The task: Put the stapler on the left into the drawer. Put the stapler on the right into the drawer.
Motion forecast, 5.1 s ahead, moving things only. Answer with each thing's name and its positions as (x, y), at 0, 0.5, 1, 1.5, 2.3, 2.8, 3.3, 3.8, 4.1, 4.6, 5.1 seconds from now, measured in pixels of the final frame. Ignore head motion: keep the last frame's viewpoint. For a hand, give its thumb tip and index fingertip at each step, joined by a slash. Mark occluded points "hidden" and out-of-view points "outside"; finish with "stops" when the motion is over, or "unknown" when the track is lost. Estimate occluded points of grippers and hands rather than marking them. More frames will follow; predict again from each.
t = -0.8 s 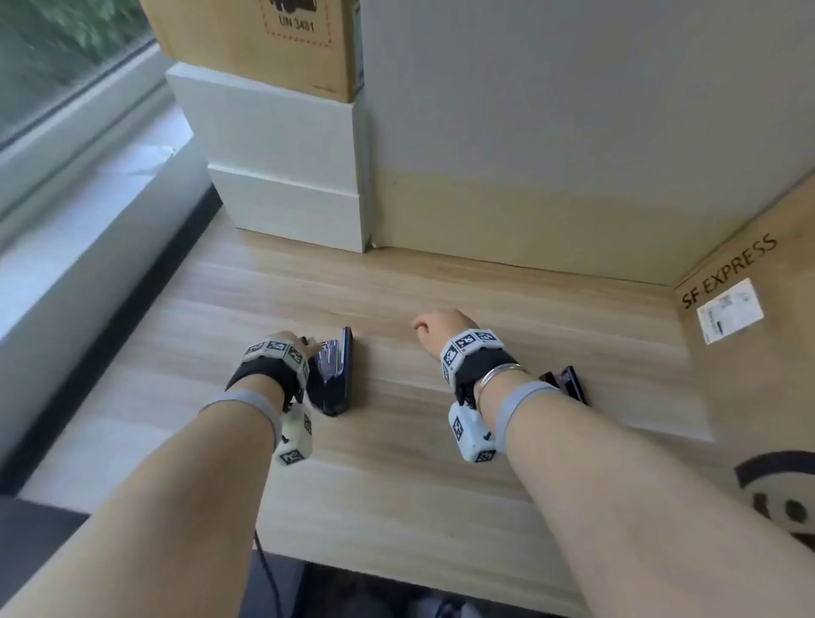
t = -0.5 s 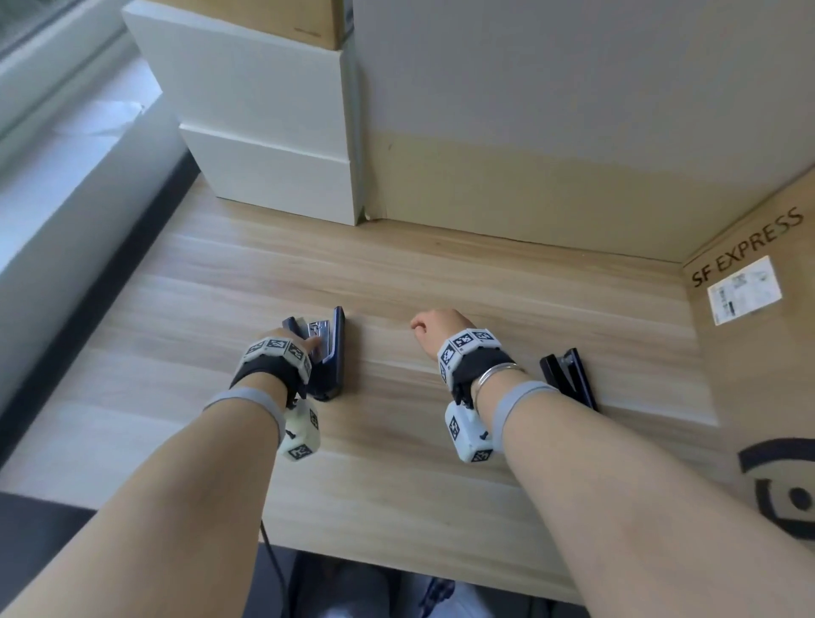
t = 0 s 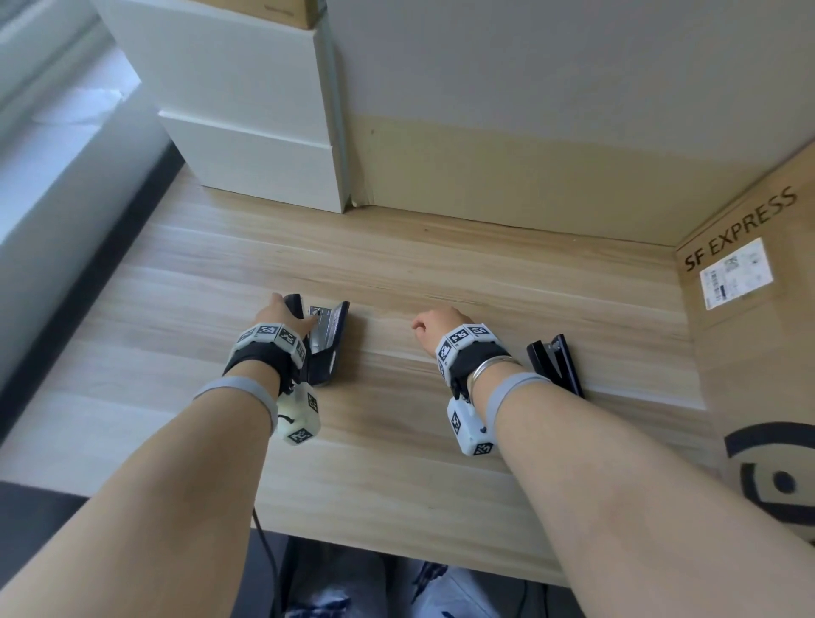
large black stapler: (318, 338) (348, 329) (268, 365) (80, 521) (126, 579) (152, 554) (154, 552) (154, 561) stops
small black stapler: (556, 366) (556, 366) (556, 366) (556, 366) (556, 366) (556, 366) (556, 366) (556, 366) (556, 366) (556, 366) (547, 348)
left hand: (315, 317)/(285, 313) (342, 336)/(328, 321) (256, 372)/(234, 347) (71, 530)/(29, 527) (127, 588)/(95, 590) (147, 573)/(127, 557) (159, 568)/(133, 558) (69, 541)/(85, 526) (116, 471)/(134, 457) (330, 376)/(337, 371) (379, 355)/(385, 354)
right hand: (427, 325)/(415, 333) (434, 360)/(424, 365) (396, 379)/(387, 382) (267, 443)/(262, 417) (234, 453)/(233, 410) (235, 454)/(232, 411) (237, 455)/(234, 412) (236, 456)/(229, 414) (275, 445)/(275, 415) (493, 381)/(491, 357) (530, 380)/(551, 343)

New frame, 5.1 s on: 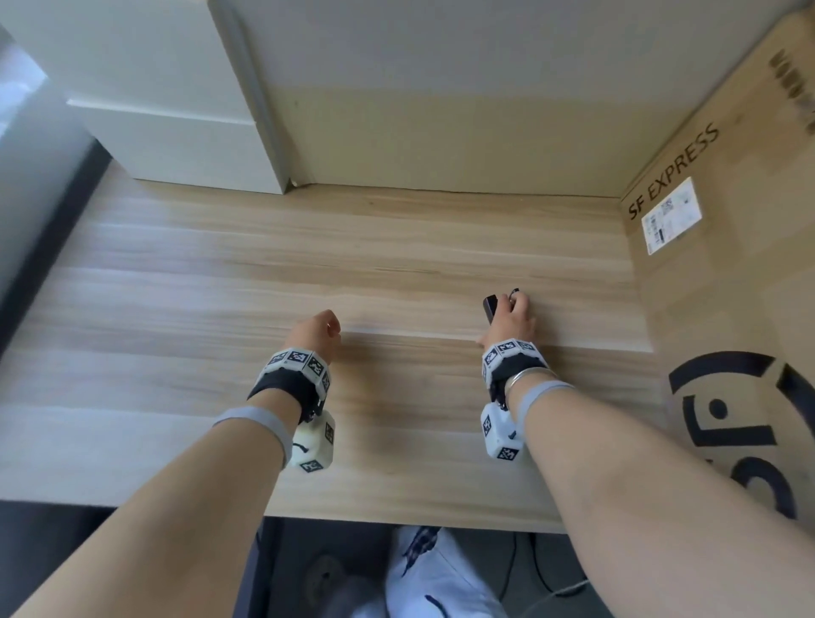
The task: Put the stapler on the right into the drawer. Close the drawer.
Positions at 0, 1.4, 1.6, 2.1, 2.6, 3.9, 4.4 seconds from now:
small black stapler: (498, 308) (224, 432) (147, 503) (147, 586) (194, 578) (159, 610) (159, 610)
left hand: (328, 332)/(335, 330) (146, 446)/(168, 436) (85, 501)/(109, 489) (39, 601)/(68, 586) (95, 589)/(114, 579) outside/(51, 610) outside
right hand: (482, 341)/(500, 303) (205, 435)/(235, 414) (124, 511)/(160, 479) (126, 588)/(164, 551) (187, 564)/(223, 537) (117, 523)/(108, 531) (241, 434)/(230, 397)

